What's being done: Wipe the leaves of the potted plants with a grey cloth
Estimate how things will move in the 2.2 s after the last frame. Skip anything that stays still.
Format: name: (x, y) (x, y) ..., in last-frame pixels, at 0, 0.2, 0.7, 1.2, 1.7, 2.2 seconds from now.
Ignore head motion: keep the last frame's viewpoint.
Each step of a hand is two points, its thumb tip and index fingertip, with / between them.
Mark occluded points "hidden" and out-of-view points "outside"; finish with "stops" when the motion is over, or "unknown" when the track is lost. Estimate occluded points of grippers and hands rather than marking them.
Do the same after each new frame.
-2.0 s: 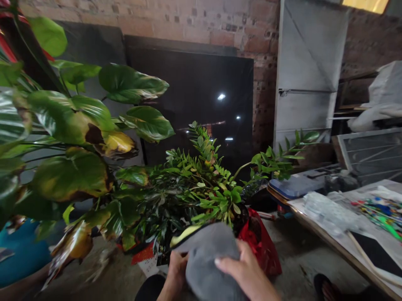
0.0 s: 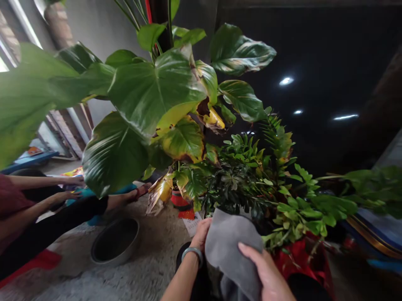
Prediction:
grey and yellow cloth: (234, 251) (267, 202) (237, 215) (237, 219) (237, 238) (242, 242)
left hand: (217, 219)/(217, 223) (215, 215)/(218, 220) (209, 209)/(219, 220) unknown
right hand: (244, 237)/(244, 236) (260, 203)/(263, 201) (238, 222)/(239, 216) (240, 221)/(243, 216) (240, 236)/(244, 230) (244, 239)/(248, 235)

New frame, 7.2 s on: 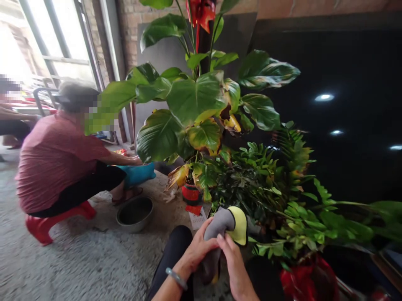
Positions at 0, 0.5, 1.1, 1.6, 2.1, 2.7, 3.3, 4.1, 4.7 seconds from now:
grey and yellow cloth: (223, 234) (223, 243) (213, 239) (234, 211) (241, 213) (252, 230) (257, 231) (251, 206) (227, 218)
left hand: (222, 241)/(219, 220) (226, 243)/(220, 226) (217, 241)/(210, 228) (240, 212)/(229, 200) (248, 217)/(240, 203) (256, 235)/(251, 216) (251, 231)/(250, 214) (251, 220)/(247, 203) (228, 215)/(225, 205)
right hand: (218, 235)/(214, 233) (291, 227)/(278, 225) (272, 219)/(267, 216) (273, 223)/(263, 221) (276, 226)/(263, 222) (275, 226)/(266, 225) (277, 227)/(264, 224) (274, 226)/(262, 224) (274, 227)/(264, 226)

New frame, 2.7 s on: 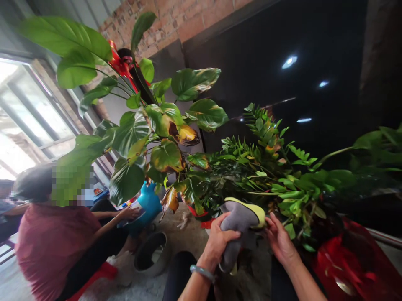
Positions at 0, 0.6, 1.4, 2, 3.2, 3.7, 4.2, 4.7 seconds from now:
grey and yellow cloth: (238, 227) (240, 227) (230, 203) (213, 225) (227, 223) (243, 232) (243, 228) (244, 233)
left hand: (239, 232)/(236, 213) (232, 229)/(233, 212) (231, 218)/(228, 202) (211, 222)/(210, 212) (220, 229)/(216, 212) (237, 240)/(232, 219) (242, 241)/(238, 221) (244, 247)/(235, 233)

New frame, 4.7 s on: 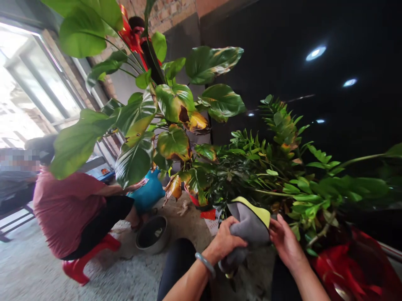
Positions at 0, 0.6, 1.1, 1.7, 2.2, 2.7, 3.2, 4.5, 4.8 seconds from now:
grey and yellow cloth: (247, 229) (249, 221) (239, 223) (206, 213) (211, 224) (217, 219) (217, 210) (238, 216) (238, 198)
left hand: (245, 244)/(237, 229) (244, 236)/(244, 213) (231, 237)/(236, 217) (204, 217)/(202, 203) (209, 227)/(209, 213) (215, 228)/(215, 213) (219, 220)/(217, 206) (230, 222)/(229, 202) (240, 216)/(240, 199)

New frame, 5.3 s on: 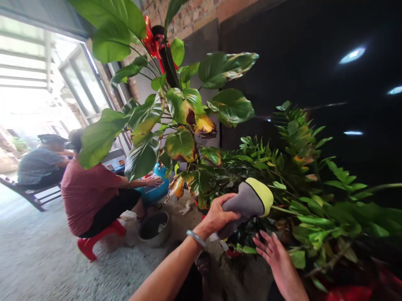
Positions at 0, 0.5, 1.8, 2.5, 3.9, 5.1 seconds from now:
grey and yellow cloth: (249, 202) (220, 190) (218, 205) (236, 233) (242, 192) (275, 246)
left hand: (240, 218)/(241, 199) (212, 197)/(209, 184) (209, 222)/(219, 208) (219, 235)/(227, 218) (232, 213)/(242, 197) (234, 253)/(240, 229)
right hand: (272, 232)/(261, 232) (273, 236)/(260, 236) (274, 237)/(265, 236) (279, 238)/(267, 237) (277, 239)/(265, 236) (272, 240)/(272, 234)

